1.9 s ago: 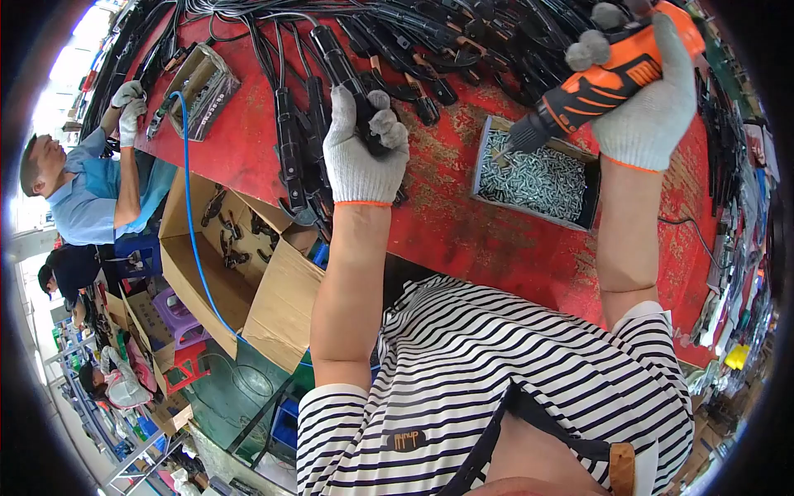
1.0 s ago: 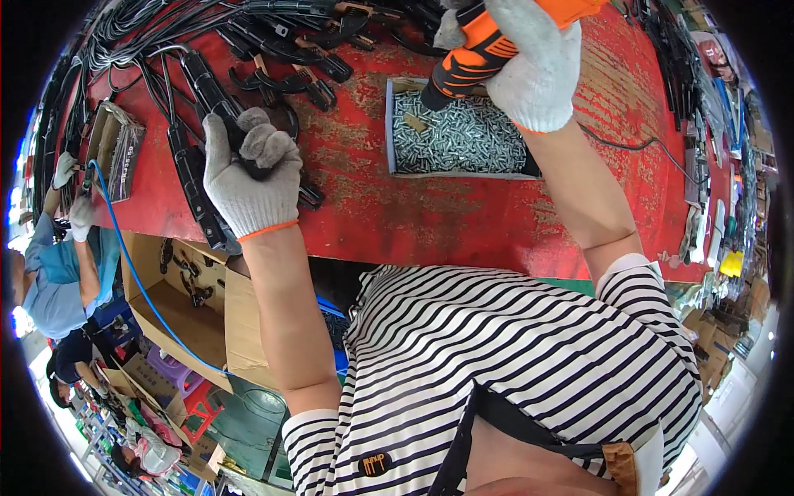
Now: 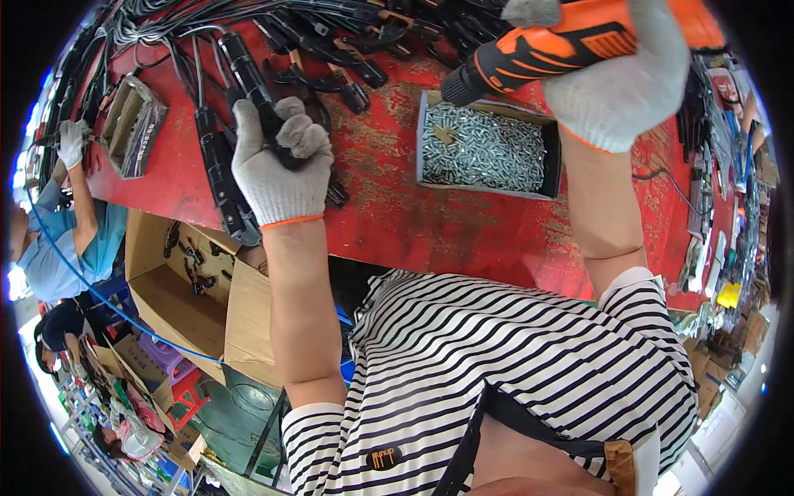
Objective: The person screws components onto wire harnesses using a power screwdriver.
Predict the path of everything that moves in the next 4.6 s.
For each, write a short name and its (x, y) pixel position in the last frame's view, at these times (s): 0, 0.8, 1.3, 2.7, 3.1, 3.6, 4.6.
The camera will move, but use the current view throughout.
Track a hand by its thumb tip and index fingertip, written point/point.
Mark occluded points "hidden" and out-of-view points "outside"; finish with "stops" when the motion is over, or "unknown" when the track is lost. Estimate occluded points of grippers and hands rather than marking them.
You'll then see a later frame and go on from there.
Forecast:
orange and black power screwdriver: (573, 41) outside outside (224, 58) (224, 64) (584, 55) (663, 93)
black electrode clamp with cable: (263, 102) (257, 104) (254, 105) (262, 104) (262, 105) (241, 154) (279, 155)
left hand: (231, 105)/(274, 108) (243, 106)/(276, 107) (243, 104)/(276, 109) (254, 100)/(266, 101) (260, 98)/(266, 100) (266, 175)/(235, 149) outside/(317, 14)

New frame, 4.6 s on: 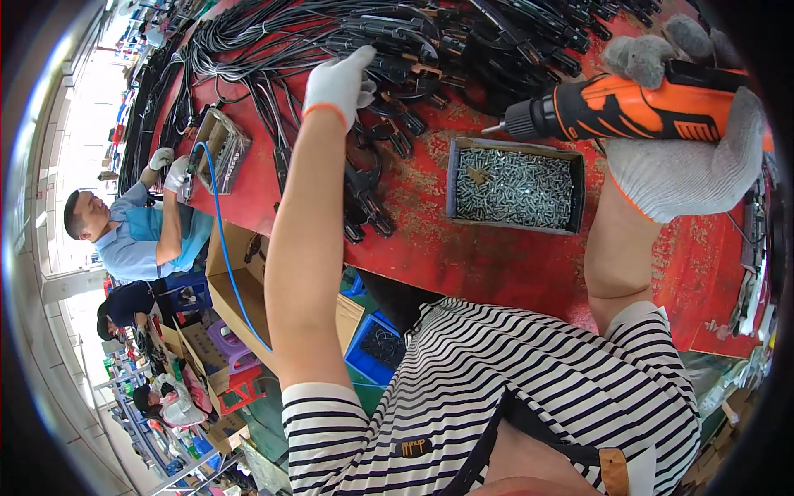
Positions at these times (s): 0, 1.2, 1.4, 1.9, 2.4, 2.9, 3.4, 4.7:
orange and black power screwdriver: (633, 109) (426, 144) (415, 144) (411, 155) (415, 156) (416, 174) (549, 107) (523, 102)
black electrode clamp with cable: (387, 77) (354, 85) (348, 84) (361, 93) (368, 99) (373, 118) (350, 136) (346, 139)
left hand: (370, 50)/(368, 68) (310, 77)/(319, 77) (291, 77)/(303, 78) (321, 74)/(332, 82) (340, 90)/(358, 104) (343, 103)/(360, 111) (336, 127)/(349, 129) (316, 137)/(351, 143)

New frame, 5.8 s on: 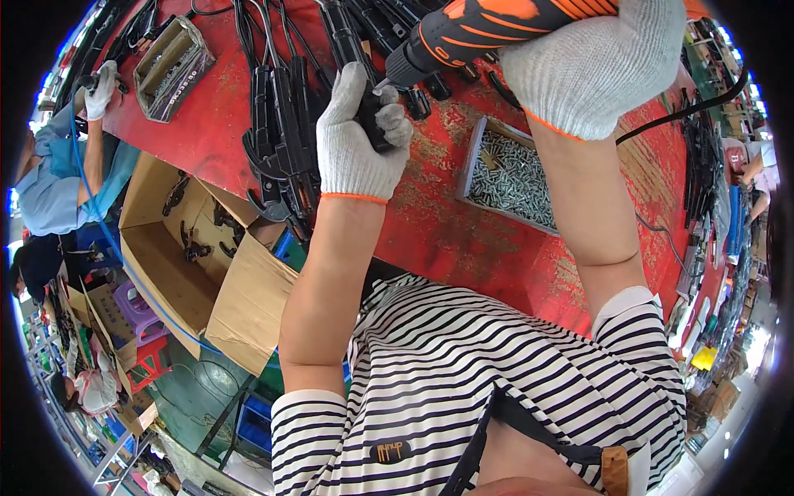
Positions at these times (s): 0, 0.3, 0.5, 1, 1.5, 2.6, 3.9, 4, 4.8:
orange and black power screwdriver: (515, 20) (490, 16) (497, 13) (493, 12) (502, 13) (501, 18) (424, 19) (417, 23) (607, 46)
left hand: (343, 70)/(367, 83) (346, 73)/(364, 81) (344, 70)/(369, 90) (340, 69)/(370, 90) (338, 67)/(372, 88) (342, 65)/(375, 87) (352, 68)/(365, 77) (353, 68)/(366, 77) (361, 86)/(346, 72)

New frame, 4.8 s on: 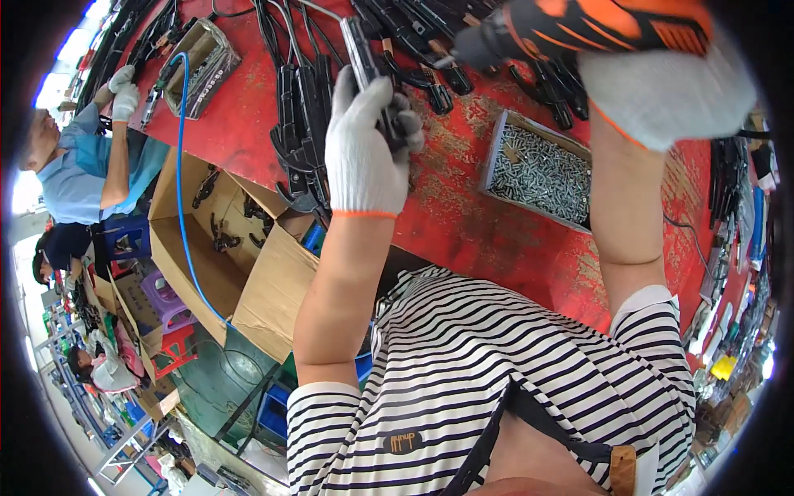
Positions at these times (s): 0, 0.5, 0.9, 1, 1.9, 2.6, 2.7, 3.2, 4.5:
orange and black power screwdriver: (595, 27) (697, 165) (709, 155) (710, 158) (692, 135) (711, 150) (708, 151) (695, 137) (516, 112)
black electrode clamp with cable: (376, 89) (384, 116) (408, 121) stops
black electrode clamp with cable: hidden (458, 50) (458, 50) (458, 50) (458, 50) (458, 50) (458, 50) (458, 50) (387, 11)
left hand: (377, 83)/(364, 69) (386, 140)/(363, 128) (404, 36)/(374, 32) (377, 24)/(351, 24) (399, 15)/(376, 27) (477, 39)/outside (487, 50)/(447, 3) (523, 47)/(478, 18) outside

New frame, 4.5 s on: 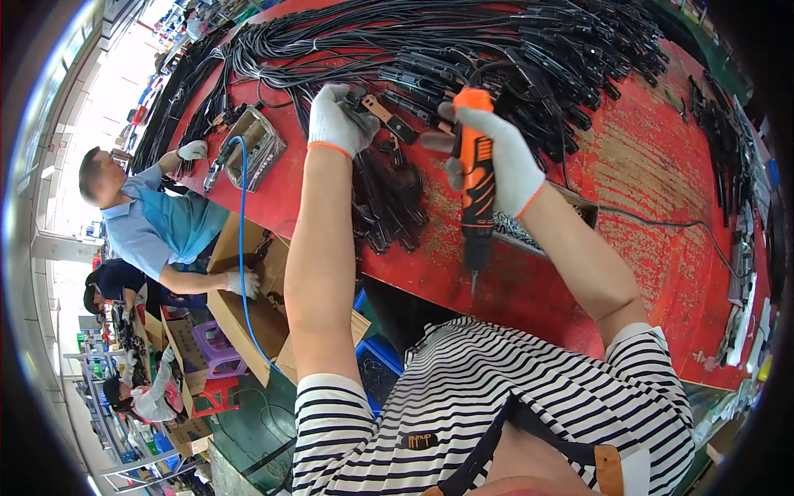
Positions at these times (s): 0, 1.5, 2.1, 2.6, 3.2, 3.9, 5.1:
orange and black power screwdriver: (476, 171) (454, 178) (446, 181) (478, 180) (548, 152) (552, 136) (429, 100)
black electrode clamp with cable: (378, 112) (392, 141) (380, 146) (387, 160) (408, 158) (400, 156) (372, 156)
left hand: (344, 86)/(354, 91) (387, 111)/(402, 125) (380, 122)/(401, 128) (384, 133)/(393, 142) (375, 145)/(389, 155) (367, 150)/(387, 155) (373, 151)/(398, 157)
right hand: (466, 112)/(445, 115) (442, 121)/(421, 130) (434, 129)/(415, 135) (472, 124)/(449, 132) (583, 115)/(572, 84) (579, 80)/(570, 64) (445, 21)/(438, 27)

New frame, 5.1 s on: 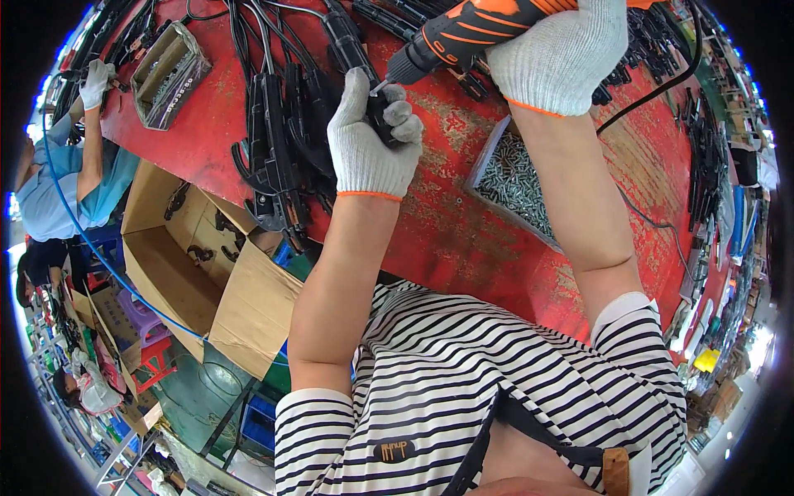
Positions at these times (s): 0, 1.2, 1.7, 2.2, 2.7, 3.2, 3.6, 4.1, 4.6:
orange and black power screwdriver: (490, 19) (436, 31) (412, 32) (560, 40) (693, 179) (672, 151) (722, 201) (604, 103) (427, 89)
black electrode clamp with cable: (366, 81) (368, 81) (364, 84) (350, 89) (340, 112) (351, 144) stops
black electrode clamp with cable: (358, 46) (358, 46) (358, 46) (358, 46) (358, 46) (358, 46) (346, 33) (333, 20) (357, 16)
left hand: (342, 73)/(378, 85) (361, 69)/(367, 77) (356, 71)/(363, 79) (348, 72)/(347, 65) (366, 123)/(341, 97) (401, 68)/(366, 60) (334, 21)/(310, 14) outside outside

